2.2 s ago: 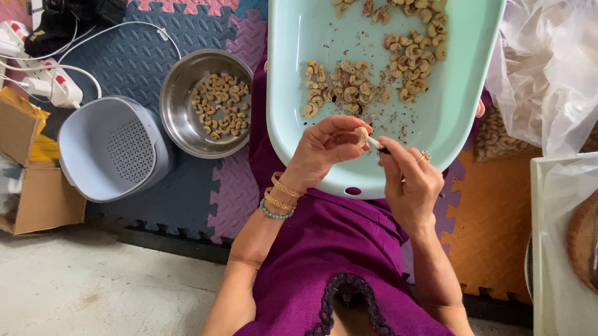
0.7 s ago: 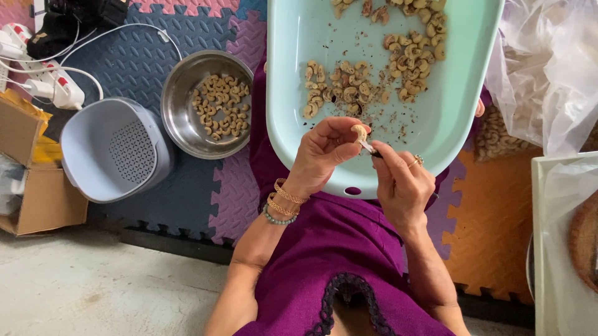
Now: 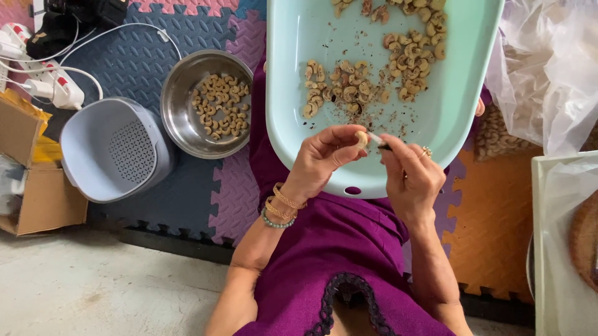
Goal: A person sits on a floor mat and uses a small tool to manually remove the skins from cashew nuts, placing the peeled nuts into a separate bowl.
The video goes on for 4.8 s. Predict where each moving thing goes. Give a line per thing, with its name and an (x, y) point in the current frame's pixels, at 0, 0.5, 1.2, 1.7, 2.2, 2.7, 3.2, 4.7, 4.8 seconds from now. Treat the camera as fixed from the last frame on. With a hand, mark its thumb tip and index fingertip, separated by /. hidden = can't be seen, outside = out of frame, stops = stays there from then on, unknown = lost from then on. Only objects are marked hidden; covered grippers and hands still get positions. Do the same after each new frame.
small black-handled peeling knife: (384, 146) (376, 152) (390, 145) (388, 153) (391, 153) (376, 156) (377, 156) (390, 147) (392, 148)
cashew nut: (362, 139) (360, 135) (360, 141) (363, 140) (362, 147) (361, 140) (365, 140) (368, 150) (370, 152)
left hand: (356, 150)/(360, 128) (355, 145)/(359, 122) (354, 150)/(359, 128) (353, 142)/(355, 130) (361, 158)/(366, 145) (356, 148)/(362, 136) (358, 152)/(364, 141) (363, 158)/(370, 145) (364, 160)/(371, 146)
right hand: (386, 148)/(382, 137) (381, 155)/(377, 142) (391, 146)/(384, 137) (367, 154)/(370, 147) (370, 149)/(373, 144) (380, 159)/(374, 146) (379, 159)/(377, 145) (383, 149)/(378, 138) (375, 154)/(374, 144)

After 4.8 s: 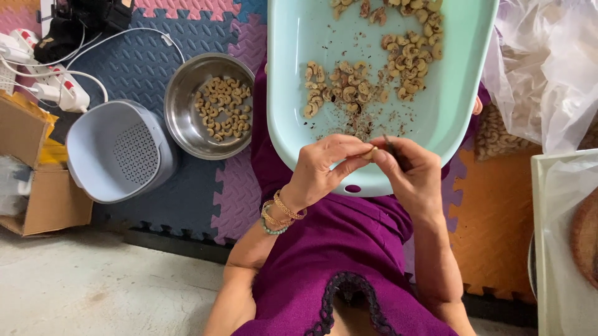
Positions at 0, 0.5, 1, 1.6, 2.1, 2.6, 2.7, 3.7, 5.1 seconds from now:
small black-handled peeling knife: (392, 148) (396, 152) (385, 147) (377, 156) (376, 154) (373, 149) (371, 148) (393, 135) (425, 138)
cashew nut: (370, 152) (364, 151) (360, 147) (365, 142) (361, 144) (359, 141) (358, 140) hidden hidden
left hand: (364, 160)/(371, 146) (356, 155)/(360, 136) (356, 153)/(359, 134) (362, 153)/(356, 141) (359, 153)/(355, 143) (357, 151)/(352, 140) (356, 149)/(351, 137) (238, 106)/(227, 95) outside/(402, 32)
right hand: (375, 154)/(374, 145) (368, 157)/(371, 152) (393, 159)/(381, 155) (379, 160)/(373, 149) (378, 157)/(377, 145) (377, 152)/(374, 140) (375, 152)/(373, 140) (393, 138)/(394, 131) (421, 147)/(424, 135)

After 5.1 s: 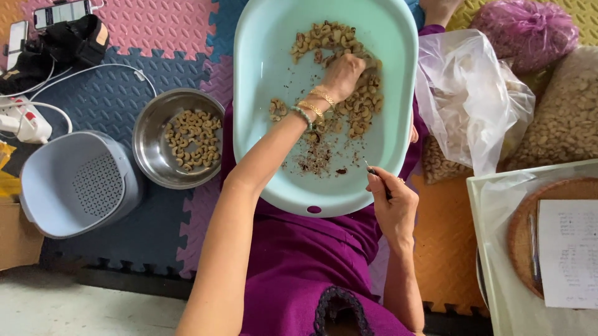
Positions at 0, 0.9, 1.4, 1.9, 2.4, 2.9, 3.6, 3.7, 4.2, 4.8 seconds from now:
small black-handled peeling knife: (373, 172) (343, 176) (335, 185) (334, 187) (333, 184) (337, 185) (332, 182) (331, 180) (338, 180) (349, 183)
cashew nut: hidden (327, 162) (319, 169) (318, 172) (318, 174) (319, 173) (318, 171) (317, 170) (316, 171) (324, 174)
left hand: (366, 53)/(352, 78) (319, 170)/(327, 155) (317, 184)/(319, 158) (319, 187)/(320, 163) (317, 189)/(319, 166) (318, 188)/(320, 164) (317, 184)/(317, 162) (316, 184)/(316, 162) (315, 184)/(316, 163) (313, 171)/(321, 162)
right hand: (370, 180)/(372, 170) (345, 180)/(339, 171) (339, 189)/(335, 180) (339, 189)/(334, 181) (335, 185)/(333, 178) (339, 187)/(334, 179) (334, 184)/(332, 176) (334, 183)/(332, 175) (337, 179)/(334, 174) (331, 179)/(333, 177)

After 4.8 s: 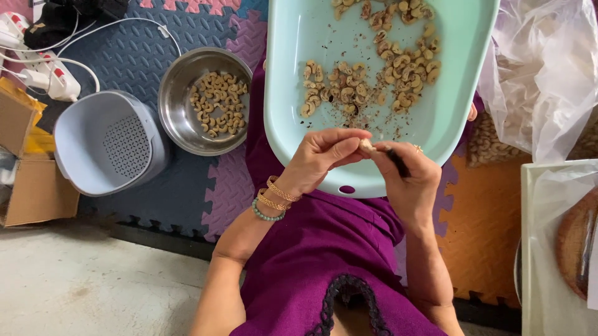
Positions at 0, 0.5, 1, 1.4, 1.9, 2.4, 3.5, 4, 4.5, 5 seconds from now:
small black-handled peeling knife: (394, 158) (393, 148) (374, 154) (375, 154) (374, 151) (379, 150) (381, 150) (376, 147) (382, 149) (357, 155)
cashew nut: (366, 146) (367, 141) (364, 136) (364, 136) (363, 134) (358, 131) (358, 134) (363, 136) (368, 135) (345, 142)
left hand: (355, 142)/(365, 132) (355, 145)/(360, 133) (356, 144)/(357, 129) (357, 145)/(356, 131) (358, 146)/(355, 133) (350, 138)/(350, 127) (353, 142)/(352, 131) (357, 145)/(356, 133) (360, 143)/(358, 134) (339, 153)/(337, 141)
right hand: (374, 152)/(377, 150) (381, 150)/(383, 135) (379, 157)/(370, 148) (379, 157)/(372, 148) (376, 153)/(374, 143) (382, 153)/(375, 143) (384, 153)/(385, 140) (385, 151)/(377, 145) (389, 153)/(381, 145) (363, 158)/(355, 155)

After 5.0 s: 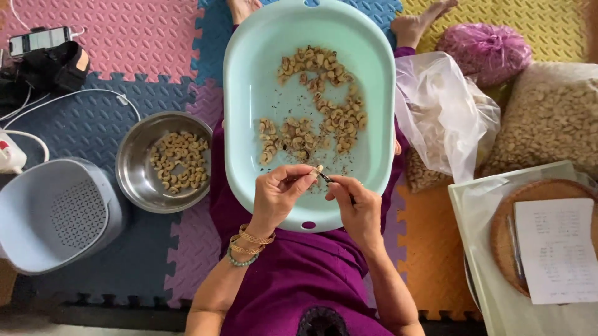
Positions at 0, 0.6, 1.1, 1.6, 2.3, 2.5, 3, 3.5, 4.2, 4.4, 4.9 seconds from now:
small black-handled peeling knife: (329, 180) (344, 170) (345, 172) (352, 170) (342, 174) (342, 174) (352, 170) (359, 171) (353, 169) (347, 176) (343, 177)
cashew nut: (318, 169) (335, 158) (335, 156) (332, 157) (332, 157) (333, 157) (327, 157) (338, 170) (332, 163) stops
left hand: (313, 179)/(311, 169) (328, 166)/(326, 155) (329, 167)/(327, 157) (327, 165)/(325, 157) (328, 168)/(325, 157) (327, 167)/(324, 158) (323, 166)/(321, 157) (332, 178)/(330, 166) (324, 168)/(327, 157) stops
right hand: (335, 183)/(327, 180) (353, 172)/(343, 170) (347, 172)/(346, 167) (357, 173)/(350, 170) (346, 177)/(344, 170) (344, 176)/(344, 169) (353, 173)/(353, 166) (341, 175)/(343, 167) (354, 172)/(346, 162) (349, 177)/(343, 167) (345, 178)/(341, 168)

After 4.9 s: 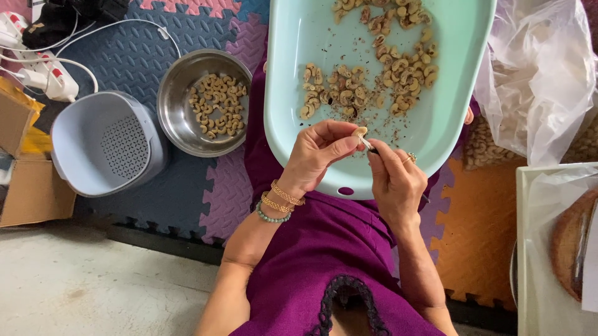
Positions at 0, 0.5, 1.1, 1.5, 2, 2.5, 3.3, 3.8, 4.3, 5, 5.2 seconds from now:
small black-handled peeling knife: (373, 150) (375, 146) (369, 145) (368, 148) (373, 151) (414, 143) (401, 139) (379, 151) (375, 152) (371, 147) (371, 146)
cashew nut: hidden hidden hidden hidden hidden (393, 131) (376, 134) (366, 135) (366, 137) (361, 136) (360, 135)
left hand: (355, 138)/(355, 126) (353, 141)/(353, 126) (223, 86)/(207, 78) (394, 84)/(402, 78) (407, 84)/(412, 80) (384, 132)/(390, 123) (371, 147)/(379, 123) (361, 148)/(368, 123) (357, 149)/(365, 125) stops
right hand: (375, 151)/(372, 140) (378, 149)/(378, 135) (370, 148)/(371, 137) (367, 152)/(372, 143) (376, 154)/(378, 148) (397, 138)/(400, 129) (386, 137)/(382, 142) (385, 154)/(376, 147) (379, 154)/(372, 150) (376, 149)/(371, 141) (375, 150)/(371, 140)

